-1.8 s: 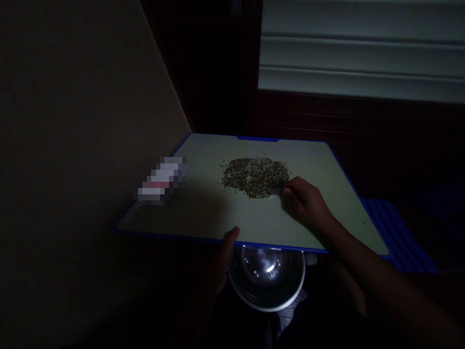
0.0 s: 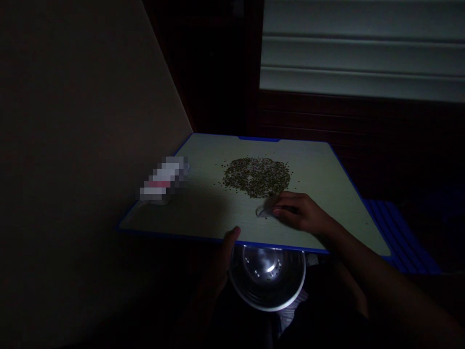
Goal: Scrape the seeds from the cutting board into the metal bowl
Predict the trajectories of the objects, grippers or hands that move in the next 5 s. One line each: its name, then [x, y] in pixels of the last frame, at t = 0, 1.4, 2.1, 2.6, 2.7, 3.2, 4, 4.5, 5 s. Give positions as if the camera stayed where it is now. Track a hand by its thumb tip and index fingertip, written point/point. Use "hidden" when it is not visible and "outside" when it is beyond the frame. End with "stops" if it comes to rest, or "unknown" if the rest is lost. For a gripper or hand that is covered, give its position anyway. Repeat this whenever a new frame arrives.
clear plastic scraper: [269, 207] [271, 234] [277, 191] [278, 197] [277, 199] [277, 198] [273, 198] [271, 199] [267, 204]
right hand: [276, 214]/[270, 214] [277, 243]/[281, 240] [283, 196]/[279, 192] [282, 199]/[281, 199] [281, 201]/[280, 200] [280, 201]/[277, 199] [279, 202]/[274, 200] [279, 202]/[273, 200] [277, 209]/[271, 206]

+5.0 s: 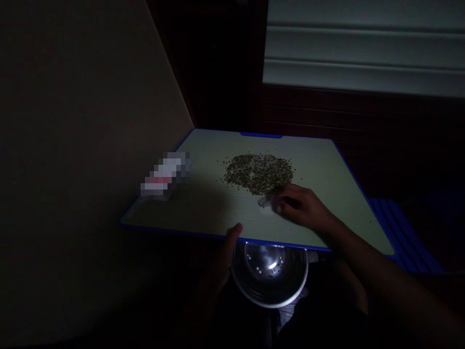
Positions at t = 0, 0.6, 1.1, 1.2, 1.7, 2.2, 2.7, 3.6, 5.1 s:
clear plastic scraper: [270, 201] [269, 224] [271, 233] [266, 217] [272, 194] [269, 200] [266, 213] [273, 232] [270, 185]
right hand: [280, 206]/[273, 203] [278, 230]/[275, 228] [278, 242]/[282, 239] [276, 222]/[277, 222] [282, 199]/[278, 198] [279, 207]/[274, 206] [277, 220]/[263, 205] [277, 233]/[272, 228] [280, 192]/[278, 185]

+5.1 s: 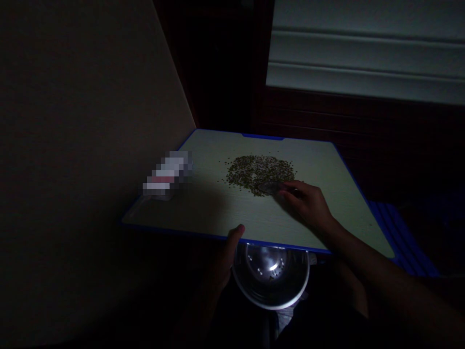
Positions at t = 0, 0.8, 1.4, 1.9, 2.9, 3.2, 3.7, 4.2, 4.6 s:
clear plastic scraper: [272, 187] [267, 194] [264, 196] [264, 203] [270, 218] [282, 212] [280, 232] [277, 225] [275, 217]
right hand: [282, 194]/[280, 187] [277, 198]/[272, 192] [274, 200]/[269, 195] [275, 203]/[270, 199] [279, 219]/[279, 218] [288, 211]/[295, 214] [290, 235]/[299, 233] [286, 226]/[291, 227] [282, 219]/[288, 221]

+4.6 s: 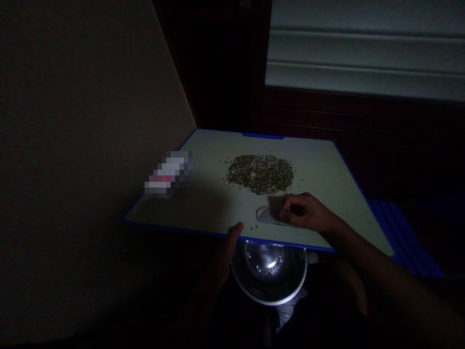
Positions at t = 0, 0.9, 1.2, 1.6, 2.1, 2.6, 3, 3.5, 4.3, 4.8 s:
clear plastic scraper: [273, 215] [270, 227] [265, 218] [267, 229] [271, 195] [269, 191] [269, 192] [269, 192] [271, 194] [271, 197]
right hand: [280, 218]/[287, 219] [279, 230]/[284, 230] [273, 219]/[274, 219] [276, 232]/[279, 233] [282, 195]/[281, 197] [278, 194]/[275, 191] [277, 194]/[274, 193] [278, 194]/[275, 193] [280, 195]/[277, 194] [280, 198]/[278, 197]

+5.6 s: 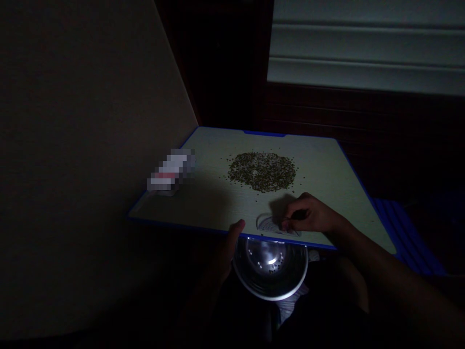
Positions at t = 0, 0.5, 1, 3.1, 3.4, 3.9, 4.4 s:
clear plastic scraper: [275, 225] [274, 230] [269, 195] [268, 223] [271, 191] [268, 194] [263, 200]
right hand: [284, 228]/[286, 229] [284, 233]/[288, 233] [279, 199]/[275, 195] [278, 222]/[279, 224] [282, 194]/[280, 192] [277, 197]/[273, 194] [273, 203]/[267, 200]

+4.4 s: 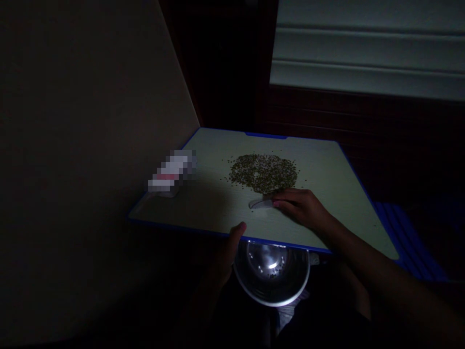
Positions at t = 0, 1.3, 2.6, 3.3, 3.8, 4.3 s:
clear plastic scraper: [264, 203] [265, 223] [281, 186] [275, 193] stops
right hand: [275, 206]/[268, 202] [277, 222]/[274, 223] [290, 189]/[284, 187] [286, 194]/[280, 192] [288, 193]/[283, 192] [288, 194]/[284, 194]

